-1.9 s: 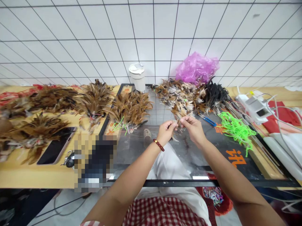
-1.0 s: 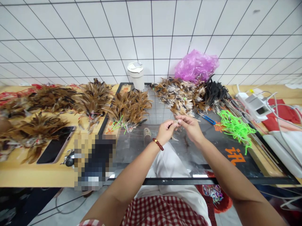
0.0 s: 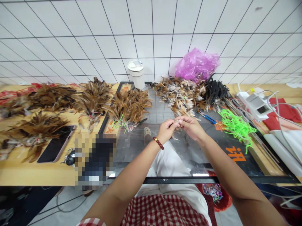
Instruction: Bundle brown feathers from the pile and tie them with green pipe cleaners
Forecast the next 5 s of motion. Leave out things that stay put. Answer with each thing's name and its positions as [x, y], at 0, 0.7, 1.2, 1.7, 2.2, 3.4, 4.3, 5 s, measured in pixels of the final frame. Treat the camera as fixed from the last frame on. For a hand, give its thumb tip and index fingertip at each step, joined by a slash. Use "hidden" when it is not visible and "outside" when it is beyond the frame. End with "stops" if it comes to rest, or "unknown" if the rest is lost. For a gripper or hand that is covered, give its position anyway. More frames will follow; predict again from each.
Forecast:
small bundle of brown feathers: [175, 128] [172, 128] [173, 130] [174, 131] [168, 128] [169, 129] [174, 132] [173, 133]
left hand: [179, 123]/[179, 128] [173, 118]/[174, 122] [179, 121]/[178, 125] [182, 125]/[179, 131] [168, 114]/[169, 118] [171, 116]/[172, 119] [180, 124]/[179, 127] [180, 123]/[179, 127]
right hand: [179, 122]/[177, 120] [178, 121]/[177, 122] [177, 121]/[177, 120] [178, 121]/[177, 123] [181, 124]/[181, 125] [185, 113]/[186, 114] [181, 117]/[179, 117] [178, 121]/[178, 120]

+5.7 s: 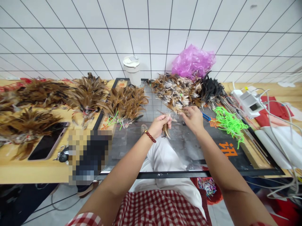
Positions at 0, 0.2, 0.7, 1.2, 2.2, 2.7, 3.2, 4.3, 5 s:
small bundle of brown feathers: [166, 128] [166, 128] [166, 123] [169, 127] [159, 125] [158, 122] [163, 125] stops
left hand: [171, 116]/[171, 120] [172, 117]/[171, 120] [168, 114]/[169, 116] [171, 117]/[170, 121] [160, 110]/[158, 114] [156, 109]/[153, 112] [171, 116]/[169, 120] [175, 119]/[172, 123] [171, 118]/[170, 122]
right hand: [182, 113]/[183, 110] [184, 111]/[184, 112] [170, 121]/[171, 122] [174, 116]/[172, 116] [169, 126]/[167, 120] [172, 126]/[165, 125] [174, 117]/[169, 113] [174, 118]/[172, 115] [218, 112]/[219, 113]

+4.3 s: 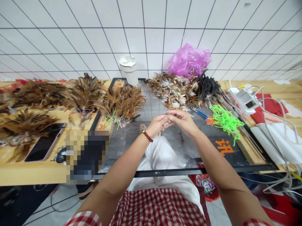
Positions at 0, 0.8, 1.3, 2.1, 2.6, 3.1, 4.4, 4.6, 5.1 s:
green pipe cleaner: [176, 94] [176, 94] [176, 94] [178, 92] [180, 90] hidden [169, 116] [170, 119] [166, 120]
left hand: [171, 117]/[169, 122] [168, 117]/[166, 121] [169, 116]/[167, 122] [169, 117]/[168, 122] [168, 115]/[167, 121] [168, 115]/[167, 121] [171, 119]/[168, 123] [169, 117]/[167, 121] [164, 116]/[163, 120]
right hand: [171, 116]/[168, 114] [215, 110]/[216, 111] [215, 111]/[217, 113] [178, 93]/[179, 91] [181, 88]/[182, 90] [249, 162]/[250, 158] [176, 111]/[177, 112] [183, 112]/[186, 110] [169, 124]/[168, 118]

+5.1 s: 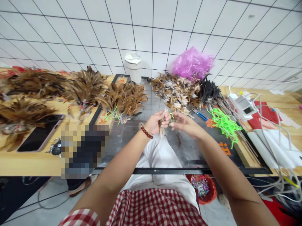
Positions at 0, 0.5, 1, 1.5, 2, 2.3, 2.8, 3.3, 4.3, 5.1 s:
small bundle of brown feathers: [162, 124] [162, 123] [163, 121] [167, 120] [168, 122] [166, 118] [176, 131] [170, 124] [164, 120] [164, 124]
green pipe cleaner: [171, 116] [173, 118] [171, 118] [170, 121] [172, 124] [171, 117] [175, 123] [171, 119] [164, 111] [169, 113]
left hand: [167, 114]/[165, 118] [169, 115]/[166, 119] [171, 114]/[168, 119] [173, 117]/[170, 123] [175, 119]/[173, 124] [169, 116]/[169, 121] [177, 131]/[176, 136] [173, 122]/[171, 127] [167, 113]/[168, 115] [171, 113]/[171, 113]
right hand: [171, 122]/[170, 117] [192, 120]/[189, 115] [175, 118]/[173, 116] [175, 118]/[173, 117] [174, 118]/[173, 118] [177, 119]/[176, 122] [177, 119]/[177, 121] [174, 123]/[173, 125] [174, 120]/[174, 122] [175, 120]/[175, 122]

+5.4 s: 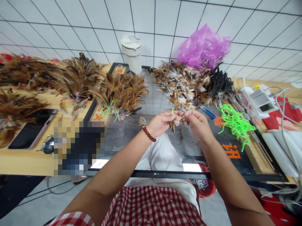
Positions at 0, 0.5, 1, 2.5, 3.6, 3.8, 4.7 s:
small bundle of brown feathers: [173, 123] [179, 128] [181, 127] [179, 123] [181, 126] [179, 126] [179, 113]
green pipe cleaner: [177, 116] [181, 124] [180, 120] [177, 115] [179, 117] [176, 115] [172, 117]
left hand: [177, 117]/[178, 120] [182, 128]/[180, 132] [180, 121]/[179, 129] [178, 114]/[178, 113] [181, 114]/[179, 114] [177, 110]/[173, 112] [179, 116]/[172, 113]
right hand: [185, 114]/[185, 118] [180, 120]/[182, 122] [180, 119]/[179, 119] [181, 120]/[178, 119] [183, 115]/[183, 118] [183, 115]/[184, 120] [176, 121]/[179, 125]

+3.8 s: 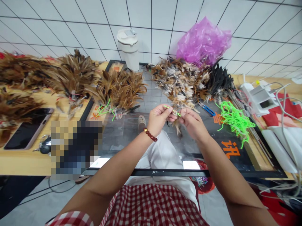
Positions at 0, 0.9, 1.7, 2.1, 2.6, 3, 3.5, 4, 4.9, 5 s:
small bundle of brown feathers: [177, 124] [178, 111] [119, 98] stops
green pipe cleaner: [175, 112] [170, 114] [120, 115] [116, 115] stops
light brown feather: hidden hidden [166, 112] [166, 112] [166, 112] [164, 92] [164, 91] [172, 99] [159, 91] [163, 92]
left hand: [175, 107]/[172, 109] [177, 114]/[171, 111] [117, 112]/[117, 110] [146, 115]/[150, 113] [160, 115]/[163, 116] [168, 98]/[164, 98] [168, 98]/[164, 100] [175, 108]/[174, 109] [167, 97]/[165, 99] [167, 97]/[166, 99]
right hand: [181, 113]/[182, 118] [175, 119]/[178, 123] [171, 120]/[173, 120] [173, 118]/[174, 119] [192, 107]/[190, 107] [182, 110]/[181, 109] [176, 105]/[173, 104] [176, 106]/[171, 105] [180, 105]/[179, 107] [183, 101]/[182, 104]

